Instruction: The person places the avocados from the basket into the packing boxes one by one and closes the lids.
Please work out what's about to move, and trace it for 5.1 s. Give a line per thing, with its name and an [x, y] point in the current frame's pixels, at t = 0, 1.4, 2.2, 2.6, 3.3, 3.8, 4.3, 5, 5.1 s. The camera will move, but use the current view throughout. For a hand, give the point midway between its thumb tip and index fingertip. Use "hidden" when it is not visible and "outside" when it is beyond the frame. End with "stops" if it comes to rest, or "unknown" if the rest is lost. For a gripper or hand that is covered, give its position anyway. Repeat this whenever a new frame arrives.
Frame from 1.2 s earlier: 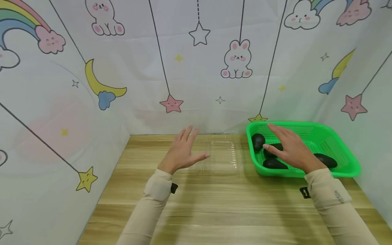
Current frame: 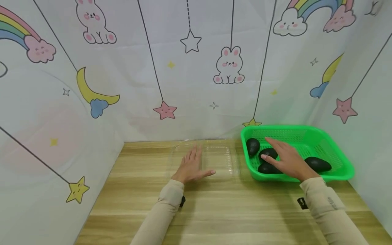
dark avocado: [268, 154] [267, 154] [265, 152] [266, 147] [264, 140] [253, 138] [230, 143] [217, 154] [216, 156]
right hand: [259, 147] [260, 153] [259, 152] [260, 147] [256, 140] [245, 137] [223, 143] [211, 155] [211, 156]

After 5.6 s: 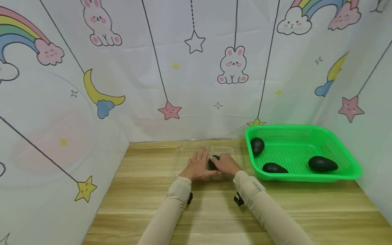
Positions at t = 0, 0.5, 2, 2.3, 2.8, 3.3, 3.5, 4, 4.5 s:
right hand: [210, 161] [213, 159] [253, 133] [254, 132] [253, 133] [251, 141] [249, 143] [250, 148] [254, 146]

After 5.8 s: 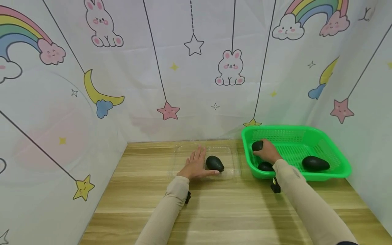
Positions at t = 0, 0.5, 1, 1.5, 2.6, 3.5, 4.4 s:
dark avocado: [258, 146] [258, 146] [257, 147] [255, 144] [230, 148] [225, 154] [224, 157]
right hand: [253, 145] [253, 145] [252, 145] [249, 143] [226, 145] [220, 151] [220, 152]

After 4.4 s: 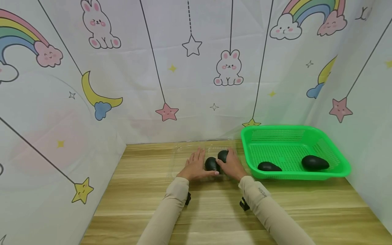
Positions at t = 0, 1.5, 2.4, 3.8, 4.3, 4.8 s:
dark avocado: [224, 157] [225, 163] [227, 165] stops
right hand: [219, 152] [219, 154] [220, 153] [255, 150] [255, 163] [257, 165]

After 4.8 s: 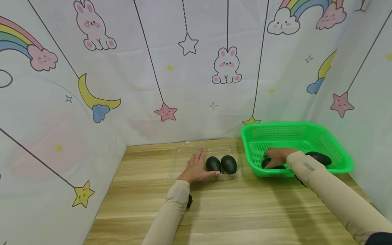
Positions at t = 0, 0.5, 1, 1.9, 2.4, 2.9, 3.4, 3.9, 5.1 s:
dark avocado: [270, 163] [273, 162] [269, 160] [262, 148] [255, 140] [245, 136] [229, 138] [218, 142] [212, 146]
right hand: [259, 163] [265, 160] [262, 160] [254, 149] [247, 141] [238, 137] [222, 139] [212, 144] [209, 145]

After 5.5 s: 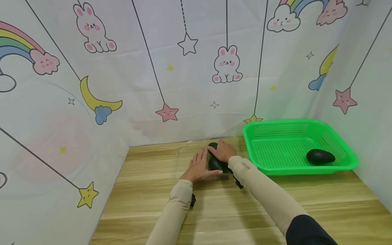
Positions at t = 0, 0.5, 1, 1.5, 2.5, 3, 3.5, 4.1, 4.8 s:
dark avocado: [214, 148] [215, 147] [221, 148] [225, 148] stops
dark avocado: [320, 157] [320, 157] [320, 157] [320, 157] [320, 157] [314, 154] [311, 151] [308, 147] [300, 139]
right hand: [211, 144] [212, 144] [221, 139] [246, 133] [303, 145] [307, 156] unknown

